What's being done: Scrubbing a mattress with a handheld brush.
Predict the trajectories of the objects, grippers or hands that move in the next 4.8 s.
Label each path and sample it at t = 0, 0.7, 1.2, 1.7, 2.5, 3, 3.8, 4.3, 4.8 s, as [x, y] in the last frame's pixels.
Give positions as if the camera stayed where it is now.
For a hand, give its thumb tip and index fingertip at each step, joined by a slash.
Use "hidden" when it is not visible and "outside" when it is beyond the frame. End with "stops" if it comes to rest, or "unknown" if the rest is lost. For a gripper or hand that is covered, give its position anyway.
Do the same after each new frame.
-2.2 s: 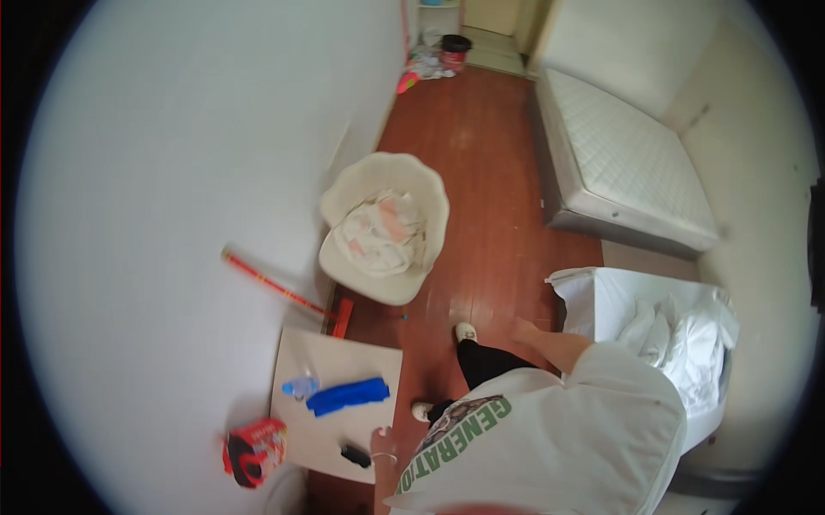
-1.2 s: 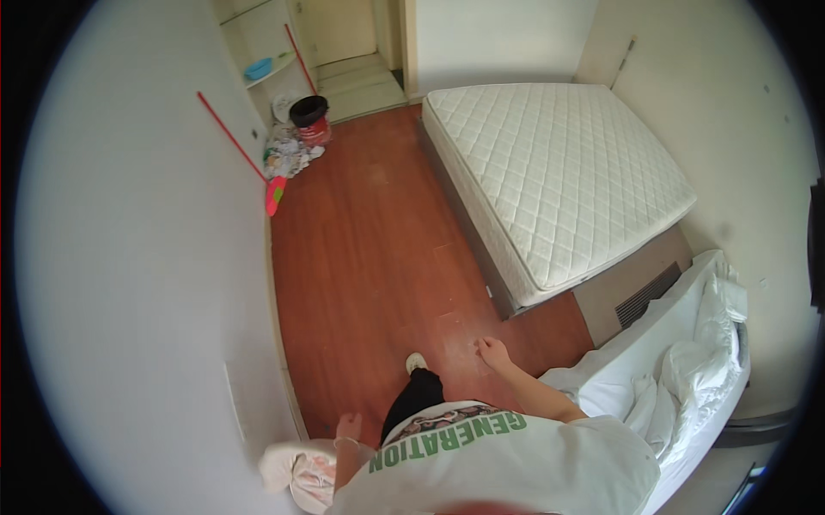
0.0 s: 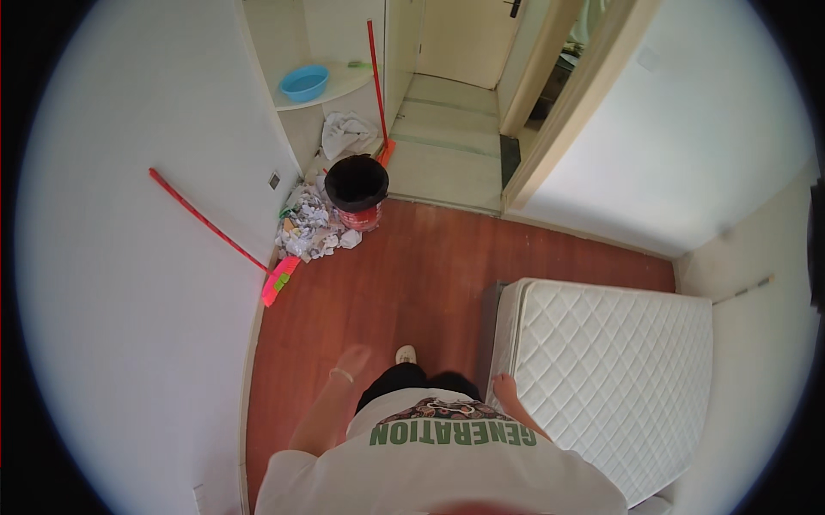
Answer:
green handheld scrub brush: [360, 64] [360, 64] [360, 64] [357, 68] [401, 96] [454, 143] [537, 267] [556, 305] [580, 345]
left hand: [370, 350]/[366, 350] [398, 179]/[393, 185] [362, 119]/[363, 126] [402, 104]/[401, 114] [466, 134]/[465, 145] [489, 159]/[486, 168] [524, 256]/[511, 262] [538, 285]/[527, 282] [533, 284]/[527, 279]
right hand: [497, 374]/[495, 378] [482, 160]/[483, 163] [411, 82]/[411, 82] [366, 80]/[364, 79] [411, 94]/[409, 98] [455, 140]/[451, 145] [511, 257]/[512, 270] [536, 318]/[542, 317] [552, 337]/[553, 337]

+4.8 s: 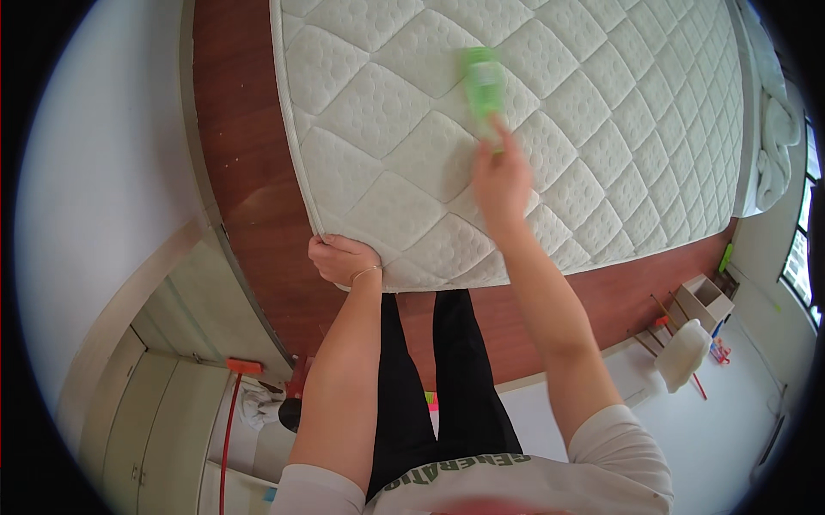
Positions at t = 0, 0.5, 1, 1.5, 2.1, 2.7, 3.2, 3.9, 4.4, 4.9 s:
green handheld scrub brush: [485, 90] [360, 135] [334, 153] [556, 130] [402, 223] [377, 294] [575, 263] [620, 236] [525, 205] [484, 130]
left hand: [327, 236]/[318, 240] [334, 236]/[322, 238] [339, 236]/[322, 238] [335, 237]/[319, 238] [338, 275]/[333, 270] [340, 274]/[330, 273] [398, 243]/[399, 206] [400, 235]/[402, 199] [475, 220]/[464, 195] [424, 157]/[401, 145]
right hand: [457, 172]/[453, 162] [427, 159]/[419, 139] [417, 169]/[406, 154] [503, 197]/[502, 188] [457, 238]/[454, 219] [443, 290]/[444, 280] [509, 285]/[522, 272] [569, 238]/[575, 228] [503, 247]/[509, 219] [601, 158]/[623, 153]

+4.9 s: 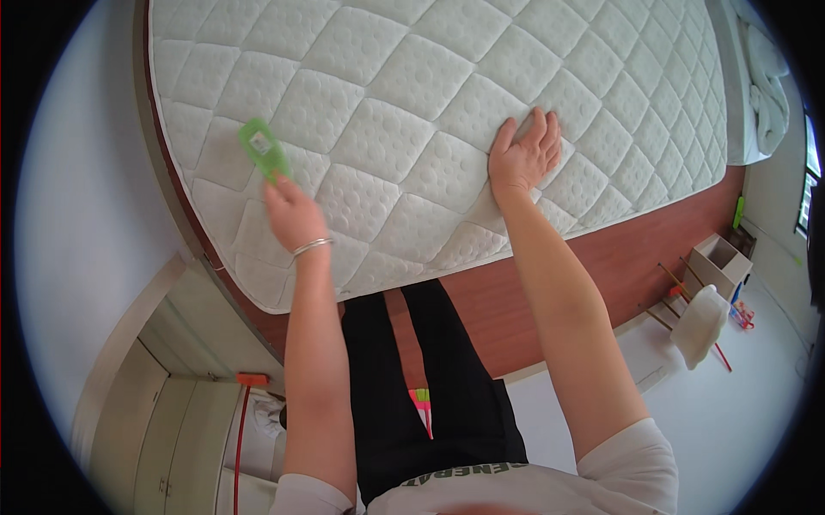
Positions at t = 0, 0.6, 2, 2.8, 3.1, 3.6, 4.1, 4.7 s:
green handheld scrub brush: [266, 152] [369, 83] [291, 153] [159, 167] [169, 121] [121, 240] [175, 117] [166, 120]
left hand: [284, 176]/[270, 169] [345, 132]/[338, 112] [264, 195]/[263, 177] [189, 181]/[188, 190] [200, 126]/[204, 145] [140, 236]/[150, 248] [199, 134]/[203, 137] [196, 133]/[202, 134]
right hand: [509, 123]/[540, 110] [518, 131]/[546, 115] [529, 129]/[554, 116] stops

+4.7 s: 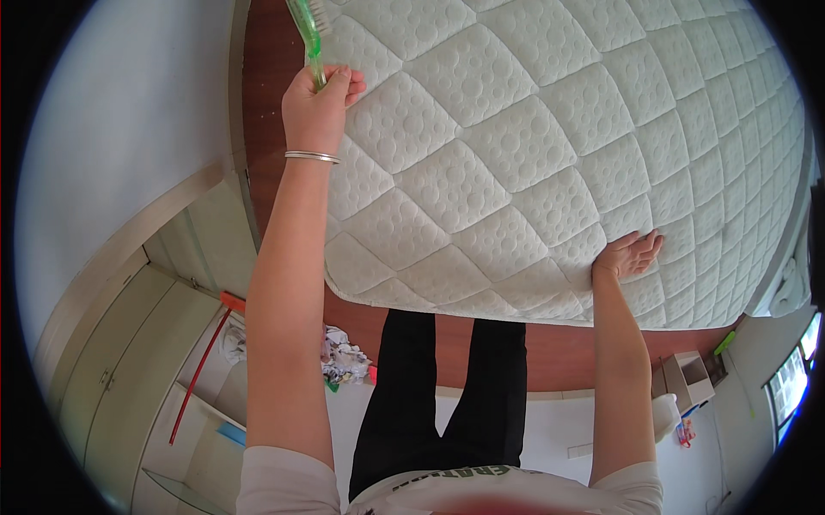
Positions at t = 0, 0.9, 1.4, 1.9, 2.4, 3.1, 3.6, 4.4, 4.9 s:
green handheld scrub brush: [308, 28] [432, 90] [242, 34] [402, 9] [260, 95] [375, 149] [414, 192] [509, 55] [536, 20]
left hand: [344, 67]/[350, 72] [389, 134]/[398, 113] [267, 59]/[259, 49] [365, 57]/[361, 59] [280, 122]/[266, 104] [395, 204]/[369, 168] [358, 265]/[334, 248] [376, 240]/[341, 216] [347, 99]/[318, 108]
right hand: [636, 230]/[656, 230] [590, 87]/[630, 76] [555, 73]/[587, 56] [564, 79]/[595, 59] [559, 79]/[592, 61] [559, 61]/[593, 46] [428, 254]/[417, 217] [531, 115]/[524, 78] [551, 84]/[550, 56]

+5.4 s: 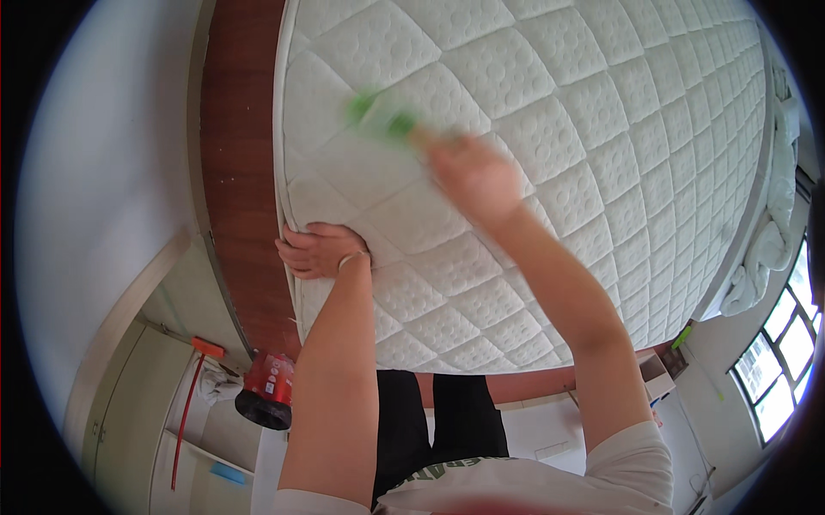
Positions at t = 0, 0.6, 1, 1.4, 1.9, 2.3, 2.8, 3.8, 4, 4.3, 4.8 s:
green handheld scrub brush: [385, 120] [310, 141] [352, 138] [403, 206] [626, 118] [635, 197] [549, 187] [662, 173] [525, 170] [615, 168] [532, 278]
right hand: [441, 159]/[423, 136] [377, 140]/[352, 115] [420, 171]/[396, 138] [455, 244]/[444, 232] [583, 158]/[580, 153] [584, 223]/[590, 209] [542, 243]/[542, 226] [619, 205]/[623, 188] [588, 193]/[587, 178] [601, 217]/[604, 198] [570, 289]/[568, 280]

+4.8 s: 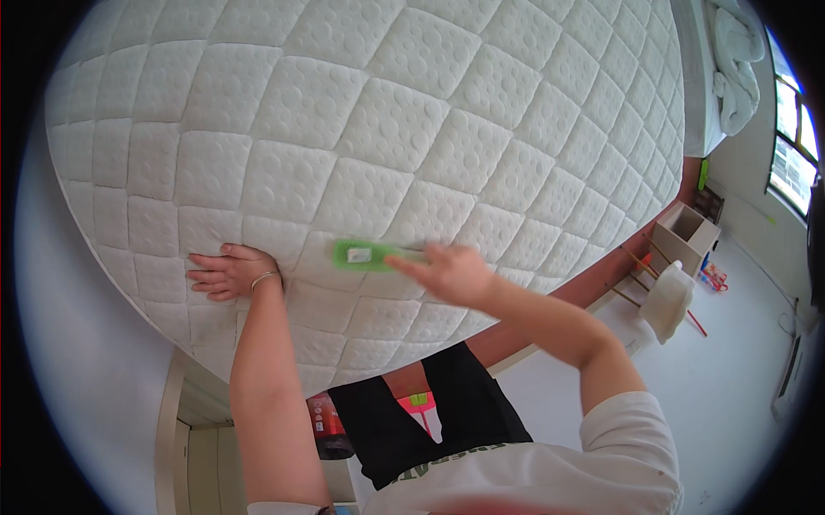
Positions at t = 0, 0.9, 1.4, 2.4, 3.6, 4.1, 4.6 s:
green handheld scrub brush: [371, 256] [395, 228] [430, 169] [373, 318] [344, 367] [386, 346] [440, 314]
left hand: [223, 243]/[190, 256] [212, 240]/[179, 254] [336, 311]/[295, 301] [332, 305]/[288, 294] [350, 367]/[309, 338] [346, 371]/[306, 341] [340, 374]/[299, 347]
right hand: [439, 238]/[429, 229] [433, 272]/[421, 256] [411, 234]/[409, 213] [394, 349]/[387, 331] [380, 377]/[363, 371] [414, 364]/[403, 353] [453, 335]/[454, 322]

